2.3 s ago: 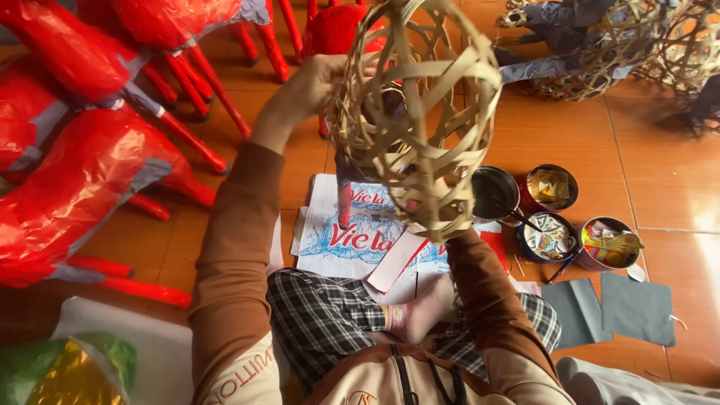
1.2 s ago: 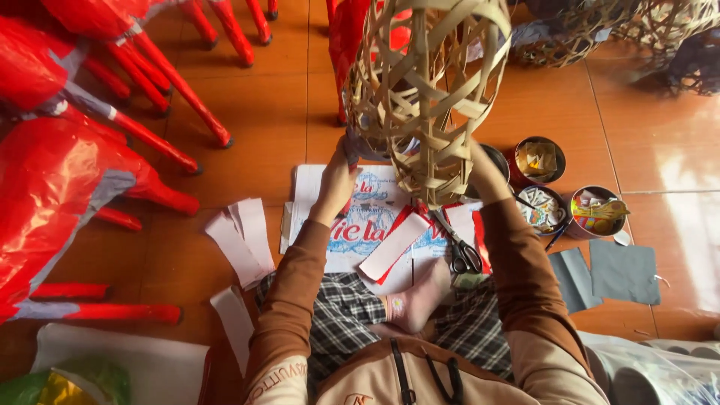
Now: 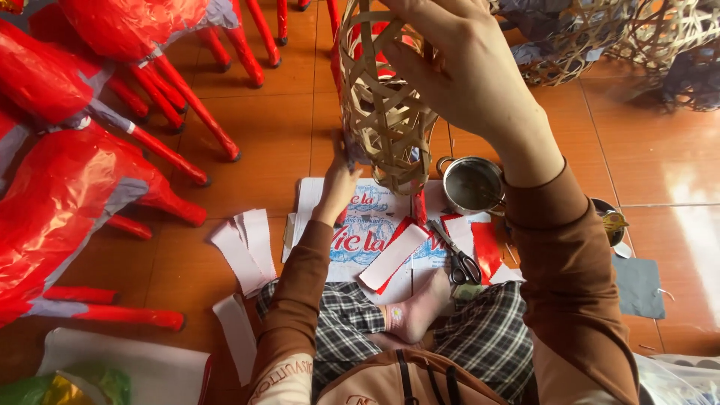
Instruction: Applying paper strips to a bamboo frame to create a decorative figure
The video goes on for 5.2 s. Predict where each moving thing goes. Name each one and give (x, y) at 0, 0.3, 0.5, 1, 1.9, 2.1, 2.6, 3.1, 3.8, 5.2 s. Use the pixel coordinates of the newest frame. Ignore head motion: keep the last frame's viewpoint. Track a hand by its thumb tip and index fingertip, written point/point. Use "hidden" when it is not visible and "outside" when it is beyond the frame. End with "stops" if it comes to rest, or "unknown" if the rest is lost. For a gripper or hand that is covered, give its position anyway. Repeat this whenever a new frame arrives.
woven bamboo horse frame: (388, 96) (389, 95) (393, 92) (396, 92) (404, 109) stops
thin glue brush: hidden hidden hidden hidden hidden hidden hidden (498, 186) (459, 220) (399, 295)
red and white paper strip: (394, 256) (394, 256) (394, 256) (394, 256) (394, 256) (394, 256) (400, 251) (379, 246) (378, 257) (374, 244)
left hand: (358, 170)/(333, 130) (389, 194)/(395, 150) (406, 185)/(401, 152) (409, 173)/(407, 154) (353, 252)/(353, 245) (372, 265)/(366, 259) (375, 269)/(372, 268) (365, 261)/(361, 258) (375, 265)/(370, 265) (371, 270)/(375, 274)
right hand: (388, 37)/(378, 9) (401, 44)/(381, 2) (422, 38)/(394, 9) (422, 26)/(405, 12) (399, 273)/(399, 277) (404, 304)/(397, 303) (482, 217)/(477, 217) (501, 227)/(498, 208) (470, 241)/(459, 242) (424, 322)/(416, 315)

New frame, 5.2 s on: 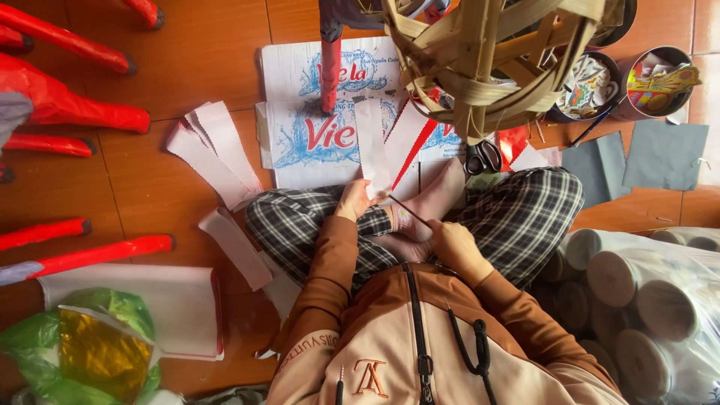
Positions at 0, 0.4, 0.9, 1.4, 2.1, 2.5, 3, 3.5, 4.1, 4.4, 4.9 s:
woven bamboo horse frame: (472, 56) (472, 56) (472, 56) (472, 56) (472, 56) (472, 56) outside outside outside outside outside
thin glue brush: (407, 209) (380, 132) (468, 135) (554, 87) stops
red and white paper strip: (372, 146) (373, 154) (376, 152) (431, 153) (426, 56) (428, 0) outside outside hidden hidden hidden
left hand: (370, 175)/(375, 178) (369, 176)/(368, 175) (366, 191)/(370, 180) (409, 146)/(412, 143) (325, 66)/(325, 55) outside outside outside (365, 25)/outside outside (280, 21)/outside
right hand: (435, 234)/(426, 225) (405, 163)/(391, 144) (464, 162)/(460, 146) (439, 145)/(437, 113) (528, 25)/(530, 23) outside outside outside (450, 18)/outside outside outside

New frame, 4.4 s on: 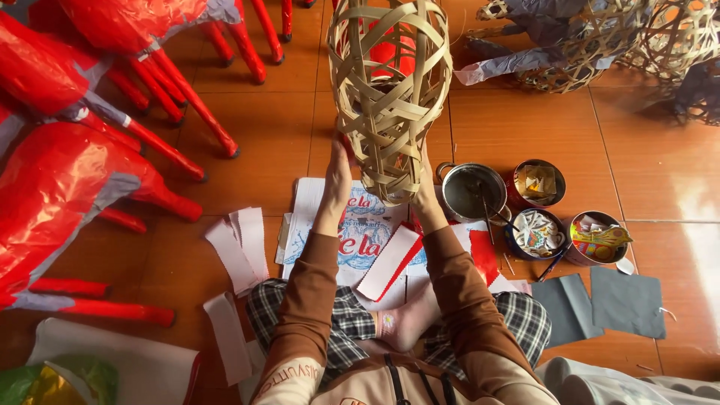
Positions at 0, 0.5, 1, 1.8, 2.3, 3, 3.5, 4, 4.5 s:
woven bamboo horse frame: (388, 99) (385, 128) stops
thin glue brush: (487, 216) (487, 216) (484, 190) (451, 218) (396, 253) (377, 256) (385, 304) (372, 251) (453, 224)
red and white paper strip: (388, 262) (388, 262) (391, 255) (382, 259) (373, 249) (368, 251) (366, 253) (370, 277) (373, 260)
left hand: (336, 139)/(337, 123) (309, 152)/(307, 139) (379, 278)/(366, 267) (373, 268)/(369, 270) (368, 269)/(362, 267) (362, 269)/(367, 274) (363, 270)/(366, 273) (365, 289)/(370, 293) (369, 275)/(372, 276)
right hand: (419, 153)/(425, 132) (436, 156)/(440, 138) (487, 230)/(491, 209) (464, 242)/(454, 242) (416, 281)/(414, 265) (404, 288)/(391, 274) (412, 334)/(404, 324) (393, 284)/(385, 265) (461, 258)/(463, 245)

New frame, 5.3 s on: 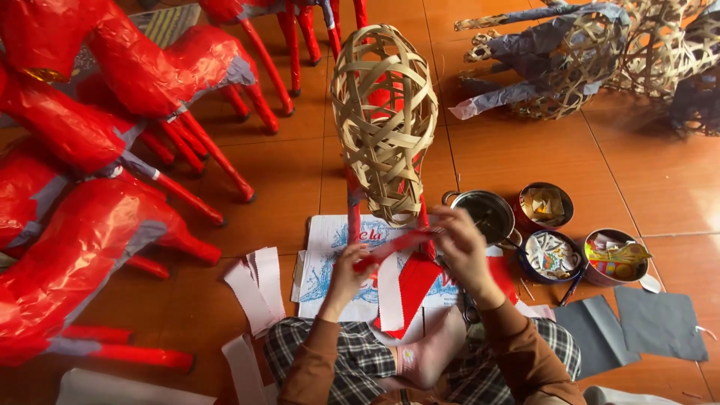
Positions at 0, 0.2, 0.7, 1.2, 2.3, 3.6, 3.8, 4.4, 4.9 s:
woven bamboo horse frame: (385, 124) (385, 124) (385, 124) (387, 129) (389, 147) (391, 177) stops
thin glue brush: hidden hidden hidden hidden hidden (461, 241) (462, 245) (383, 279) (394, 312)
red and white paper strip: (394, 246) (389, 212) (386, 174) (387, 179) (388, 192) hidden hidden hidden hidden
red and white paper strip: (389, 292) (389, 292) (389, 292) (389, 292) (389, 292) (386, 283) (388, 287) (374, 291) (377, 291)
left hand: (381, 267)/(373, 258) (339, 226)/(339, 224) (328, 160)/(335, 141) (333, 156)/(345, 160) (332, 142)/(340, 134) (386, 315)/(381, 311) (385, 311)/(384, 313) (383, 311)/(379, 308) (383, 321)/(384, 320)
right hand: (437, 232)/(431, 231) (454, 199)/(449, 202) (427, 139)/(418, 147) (417, 146)/(415, 136) (431, 132)/(429, 122) (471, 271)/(468, 267) (474, 271)/(464, 273) (413, 303)/(401, 293) (429, 340)/(413, 329)

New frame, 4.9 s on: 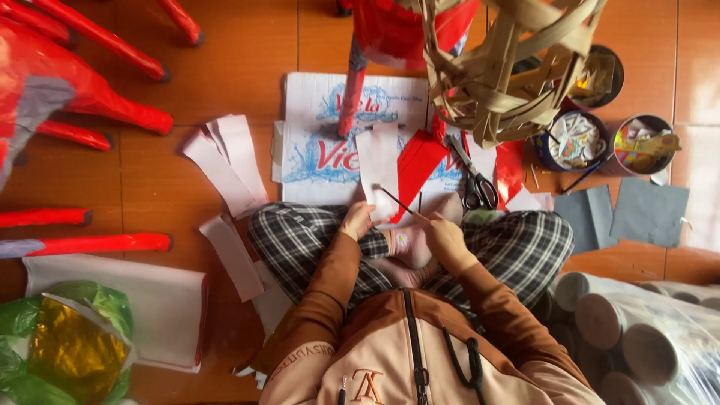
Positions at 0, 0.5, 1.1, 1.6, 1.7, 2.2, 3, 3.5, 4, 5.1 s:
woven bamboo horse frame: (478, 58) (478, 58) (478, 58) (478, 58) (478, 58) (478, 58) outside outside outside outside
thin glue brush: (399, 204) (439, 225) (542, 133) (542, 133) (542, 133) (542, 133) (542, 133) (542, 133) (542, 133) hidden
red and white paper strip: (377, 177) (378, 169) (400, 175) (449, 75) (472, 37) outside (457, 3) outside hidden hidden
left hand: (378, 203)/(378, 201) (376, 193)/(377, 196) (395, 168)/(410, 175) (361, 99)/(361, 93) (362, 43)/(352, 76) outside outside outside outside outside
right hand: (430, 228)/(413, 217) (452, 248)/(447, 238) (423, 175)/(425, 171) (560, 53)/(549, 57) outside/(562, 1) outside outside outside outside outside

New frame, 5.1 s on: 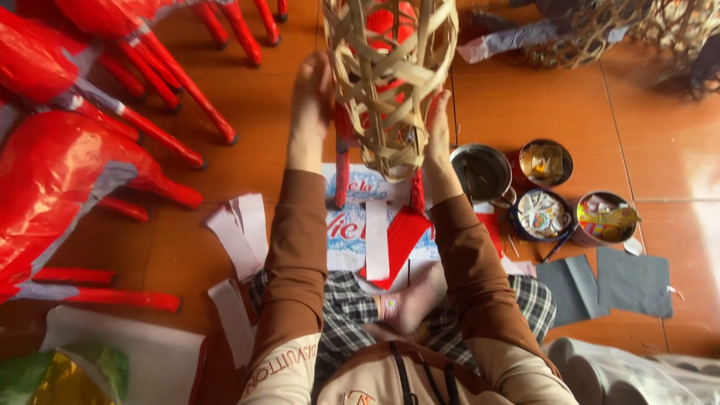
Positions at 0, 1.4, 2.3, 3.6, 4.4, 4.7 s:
woven bamboo horse frame: (388, 79) (384, 107) stops
thin glue brush: hidden (460, 198) (382, 223) hidden hidden hidden
red and white paper strip: (377, 240) (376, 226) (368, 235) (383, 223) (389, 117) (386, 52)
left hand: (323, 56)/(340, 60) (374, 258)/(367, 256) (373, 266)/(372, 259) (373, 243)/(377, 244) (326, 131)/(326, 123) (309, 42)/(328, 48)
right hand: (450, 94)/(439, 84) (462, 227)/(466, 222) (404, 244)/(392, 232) (465, 210)/(464, 201) (454, 91)/(447, 84) (432, 13)/(421, 24)

